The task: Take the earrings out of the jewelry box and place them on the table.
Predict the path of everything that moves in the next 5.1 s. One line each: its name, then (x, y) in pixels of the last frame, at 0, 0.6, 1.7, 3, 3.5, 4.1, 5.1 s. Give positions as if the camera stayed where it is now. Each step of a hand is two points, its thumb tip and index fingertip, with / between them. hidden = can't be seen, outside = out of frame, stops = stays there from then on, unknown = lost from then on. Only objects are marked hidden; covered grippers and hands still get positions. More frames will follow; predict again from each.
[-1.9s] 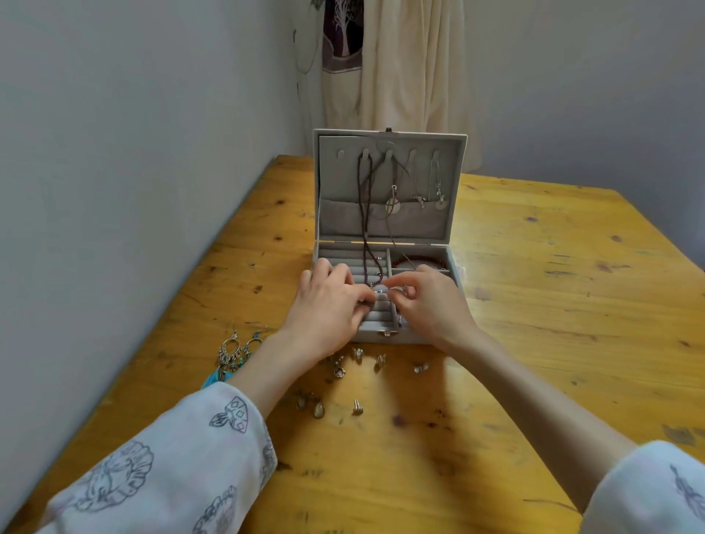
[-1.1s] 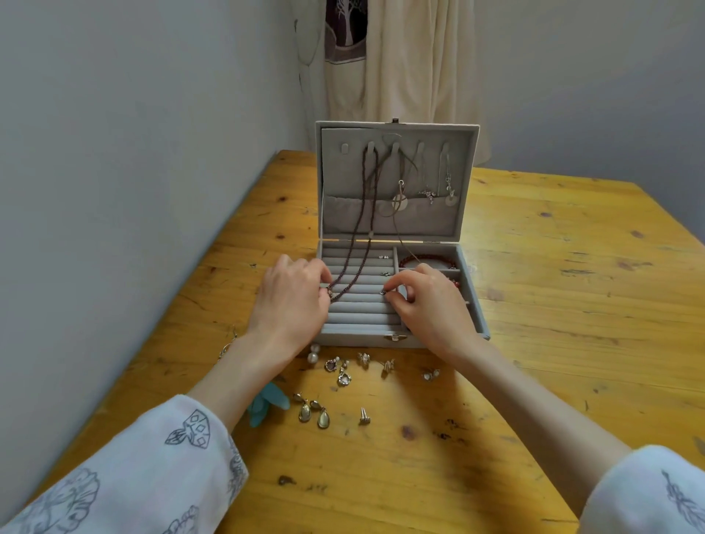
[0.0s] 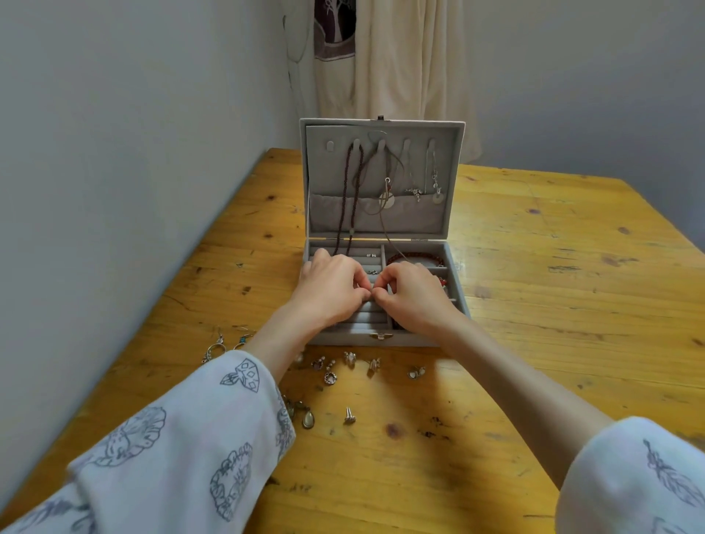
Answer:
small stud earring pair: (371, 292) (393, 411) (381, 421) stops
dark metal stud earring pair: (373, 272) (373, 272) (373, 272) (375, 270) (374, 272) (373, 276) (428, 426)
left hand: (373, 283)/(372, 282) (380, 372)/(380, 365) (370, 392)/(371, 381) (374, 262)/(372, 253) (376, 268)/(374, 270) (368, 264)/(366, 266) (439, 408)/(436, 393)
right hand: (371, 286)/(371, 294) (387, 404)/(388, 410) (386, 409)/(385, 407) (379, 261)/(371, 260) (374, 271)/(372, 273) (379, 268)/(375, 273) (432, 418)/(432, 420)

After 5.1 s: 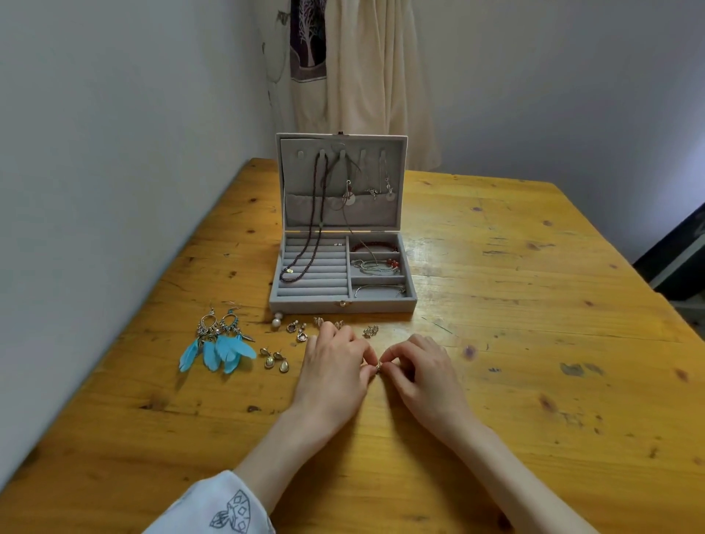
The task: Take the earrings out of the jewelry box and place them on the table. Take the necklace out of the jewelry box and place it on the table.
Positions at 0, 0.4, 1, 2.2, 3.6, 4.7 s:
small pearl stud earring pair: (338, 244) (338, 244) (337, 245) (338, 240) (275, 391) (278, 391)
dark red beaded necklace: (315, 220) (315, 220) (315, 220) (315, 220) (315, 220) (306, 200)
left hand: (384, 350)/(384, 342) (344, 280)/(346, 277) (334, 243)/(338, 233) (333, 230)/(335, 232) (262, 387)/(268, 373) (309, 250)/(283, 219)
right hand: (381, 362)/(381, 363) (371, 290)/(365, 283) (341, 241)/(334, 240) (343, 233)/(341, 239) (280, 380)/(281, 377) (323, 171)/(329, 163)

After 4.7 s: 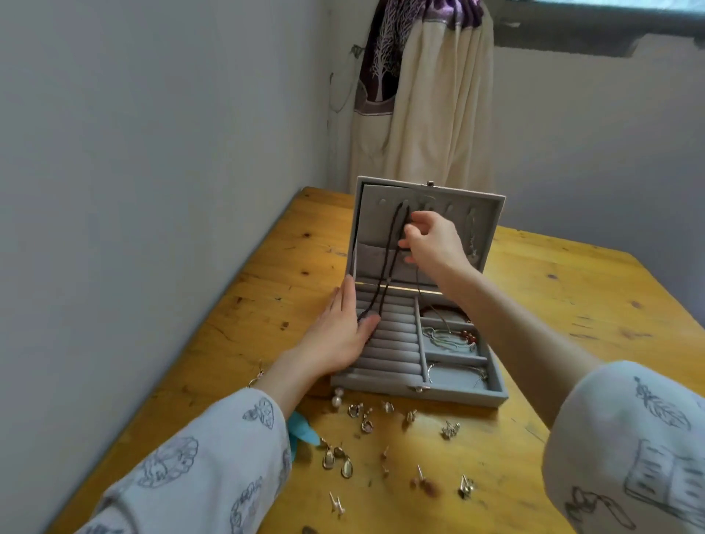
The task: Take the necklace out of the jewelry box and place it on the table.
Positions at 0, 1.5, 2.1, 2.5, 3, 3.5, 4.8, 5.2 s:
dark red beaded necklace: (389, 259) (404, 212) outside outside outside (601, 334) (625, 335) (625, 335)
cord necklace with pale pendant: (419, 277) (419, 277) (419, 277) (419, 277) (419, 277) (419, 277) (419, 277) (429, 225)
left hand: (379, 313)/(349, 270) (393, 189)/(369, 148) (622, 291)/(619, 318) (570, 396)/(627, 419) (581, 348)/(573, 351) (528, 304)/(526, 305) (404, 228)/(404, 217) (409, 237)/(404, 225)
right hand: (407, 225)/(409, 214) (419, 128)/(409, 131) unknown

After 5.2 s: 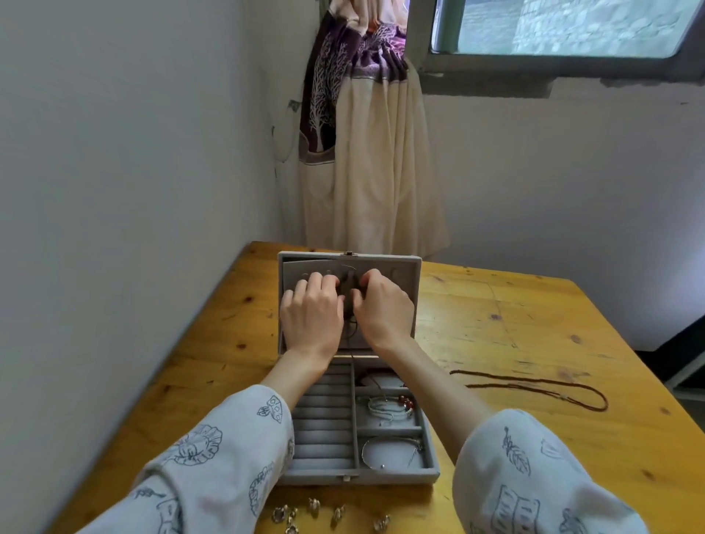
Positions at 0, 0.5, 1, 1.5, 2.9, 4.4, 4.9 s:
cord necklace with pale pendant: (349, 297) (353, 267) (413, 280) (445, 336) (641, 234) (520, 412) (489, 410)
left hand: (338, 304)/(331, 293) (331, 261)/(328, 259) (363, 253)/(376, 242) (384, 214)/(417, 193) (487, 223)/(501, 256) (462, 390)/(459, 369) (337, 338)/(341, 309)
right hand: (358, 281)/(364, 280) (366, 264)/(367, 265) (444, 267)/(442, 269) (487, 368)/(477, 350) outside (611, 396)/(606, 385) (404, 320)/(400, 315)

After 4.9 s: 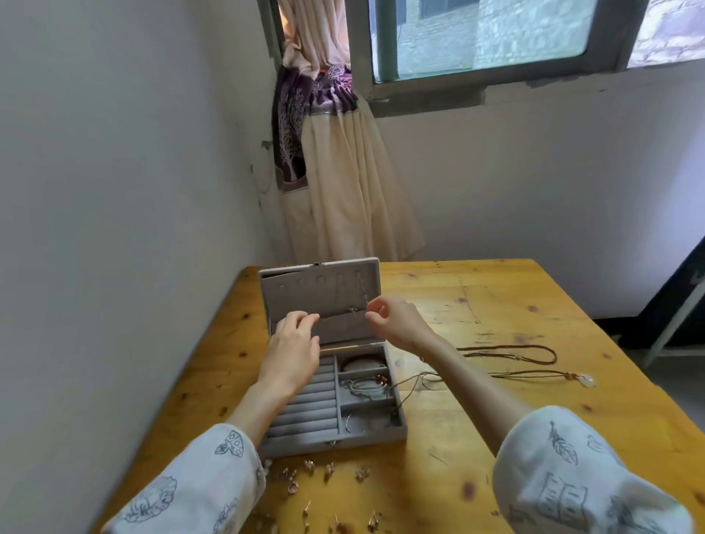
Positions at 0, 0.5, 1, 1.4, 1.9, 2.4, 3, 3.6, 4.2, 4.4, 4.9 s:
thin silver chain with small charm: (351, 303) (348, 293) (336, 276) (335, 269) (348, 252) (347, 249) (346, 248) (373, 295) (537, 423) (535, 416) (533, 400)
left hand: (315, 331)/(316, 309) (326, 318)/(330, 300) (328, 279)/(328, 267) (340, 268)/(340, 262) (344, 243)/(345, 243) (334, 252)/(341, 249) (335, 252)/(337, 251) (333, 306)/(335, 306) (443, 405)/(449, 404) (443, 396)/(448, 394) (447, 387)/(444, 387)
right hand: (367, 309)/(366, 306) (350, 289)/(354, 292) (343, 264)/(344, 267) (335, 264)/(341, 268) (357, 224)/(358, 233) (367, 249)/(361, 250) (374, 230)/(366, 228) (426, 287)/(423, 286) (572, 415)/(560, 405) (572, 421)/(560, 409) (566, 396)/(558, 394)

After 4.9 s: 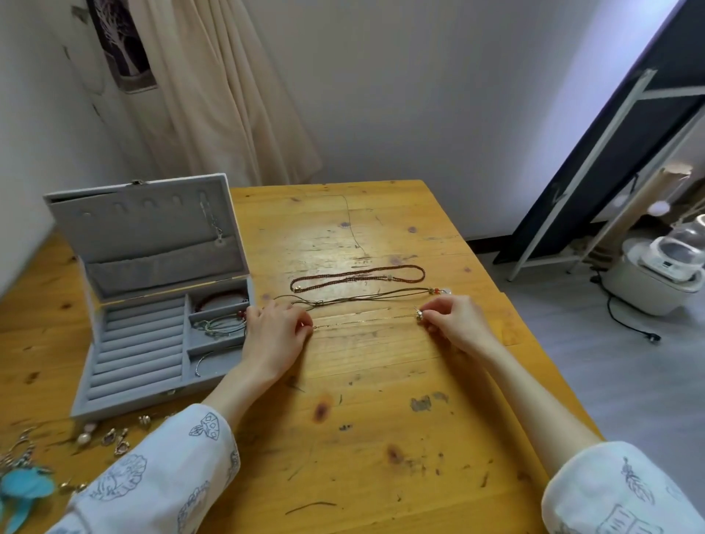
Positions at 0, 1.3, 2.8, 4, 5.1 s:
silver chain with round pendant: (214, 224) (214, 224) (87, 172) (378, 344) (367, 349)
left hand: (311, 316)/(311, 316) (164, 285)/(170, 253) (90, 176)/(119, 173) (321, 342)/(326, 343) (218, 375)/(238, 349)
right hand: (424, 310)/(418, 309) (223, 241)/(226, 236) (63, 136)/(55, 143) (434, 326)/(427, 323) (297, 391)/(296, 372)

